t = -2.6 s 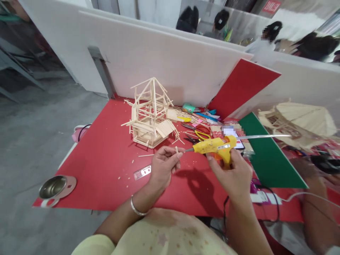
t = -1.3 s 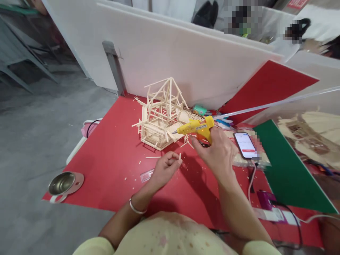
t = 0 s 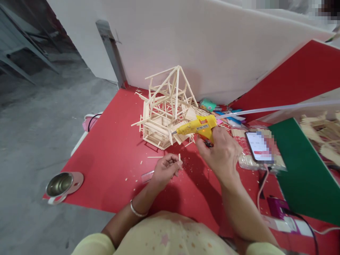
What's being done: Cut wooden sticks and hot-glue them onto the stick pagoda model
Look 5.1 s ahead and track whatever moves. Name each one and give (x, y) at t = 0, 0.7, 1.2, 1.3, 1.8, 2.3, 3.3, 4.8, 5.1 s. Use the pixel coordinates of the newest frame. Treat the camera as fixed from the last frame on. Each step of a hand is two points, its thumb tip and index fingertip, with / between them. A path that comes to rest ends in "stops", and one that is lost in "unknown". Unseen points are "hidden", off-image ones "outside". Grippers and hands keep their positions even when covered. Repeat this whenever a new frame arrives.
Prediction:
yellow hot glue gun: (200, 126) (201, 126) (202, 126) (202, 126) (202, 127) (202, 128) (204, 130) (232, 164) (218, 169)
right hand: (201, 137)/(208, 129) (204, 138)/(208, 129) (205, 137)/(209, 130) (204, 137)/(209, 130) (204, 138)/(209, 132) (204, 138)/(209, 134) (205, 140)/(211, 135) (221, 172)/(235, 170) (217, 180)/(219, 175)

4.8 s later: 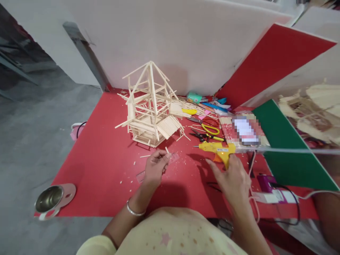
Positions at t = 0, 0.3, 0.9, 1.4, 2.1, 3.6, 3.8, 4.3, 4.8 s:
yellow hot glue gun: (219, 150) (209, 157) stops
short wooden stick: (167, 150) (169, 149) (169, 145) (164, 136) (164, 134) stops
left hand: (170, 154)/(166, 157) (173, 153)/(169, 157) (173, 147)/(169, 152) (167, 142)/(161, 143) (165, 139)/(160, 141) stops
right hand: (210, 160)/(222, 155) (209, 167)/(211, 163) (177, 154)/(175, 149) (172, 144)/(171, 140) (170, 142)/(171, 134) (169, 143)/(169, 140) (169, 142)/(169, 140) (170, 142)/(173, 136) (171, 143)/(168, 133)

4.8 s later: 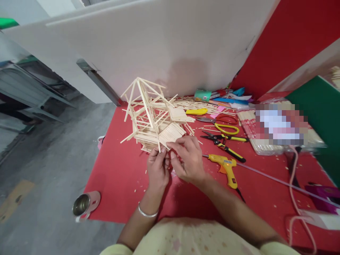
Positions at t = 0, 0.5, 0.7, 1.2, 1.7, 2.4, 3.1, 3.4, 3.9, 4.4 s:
right hand: (173, 154)/(168, 144) (169, 151)/(161, 142) (170, 151)/(162, 142) (172, 152)/(165, 140) (178, 145)/(179, 147) (176, 155)/(172, 149) (176, 157)/(170, 150) (175, 158)/(170, 150) (176, 161)/(171, 151) (172, 160)/(173, 161)

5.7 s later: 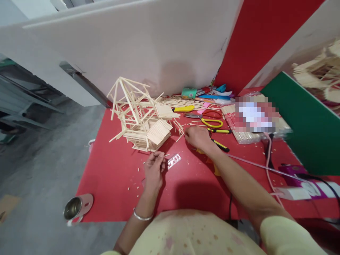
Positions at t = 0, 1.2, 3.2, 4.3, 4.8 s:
left hand: (164, 153)/(162, 155) (155, 156)/(153, 159) unknown
right hand: (188, 134)/(188, 135) (174, 130)/(177, 129) (182, 121)/(182, 122) (183, 130)/(181, 129) (180, 133)/(181, 132)

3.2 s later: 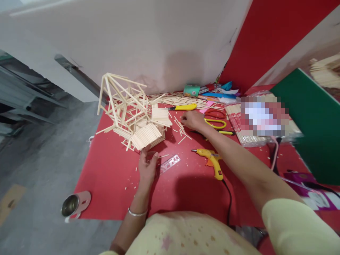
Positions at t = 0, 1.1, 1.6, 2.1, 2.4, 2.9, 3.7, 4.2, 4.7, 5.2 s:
short wooden stick: hidden hidden (177, 132) (177, 139) (154, 163) (139, 157) (156, 157) (170, 153) (171, 146) hidden
right hand: (183, 121)/(183, 121) (183, 129)/(182, 129) (180, 133)/(181, 132) (179, 141)/(179, 140) (156, 167)/(152, 166) (146, 167)/(142, 165) (162, 165)/(159, 166) (180, 160)/(179, 160) (193, 141)/(193, 142) (192, 139)/(192, 138)

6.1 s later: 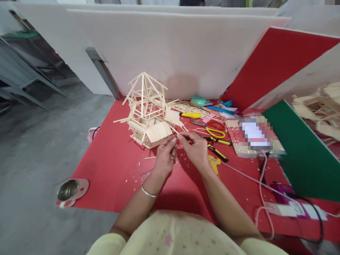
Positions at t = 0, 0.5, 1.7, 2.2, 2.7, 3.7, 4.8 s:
short wooden stick: (175, 130) (172, 128) (172, 128) (172, 128) (172, 128) (173, 128) (193, 154)
left hand: (177, 139)/(176, 137) (174, 131)/(173, 137) (173, 127)/(172, 133) (174, 128)/(172, 133) (173, 127)/(172, 134) (175, 129)/(175, 135) (198, 153)/(194, 154)
right hand: (182, 136)/(179, 135) (177, 133)/(174, 130) (177, 134)/(175, 132) (177, 134)/(174, 132) (177, 134)/(174, 132) (179, 136)/(176, 136) (207, 154)/(204, 155)

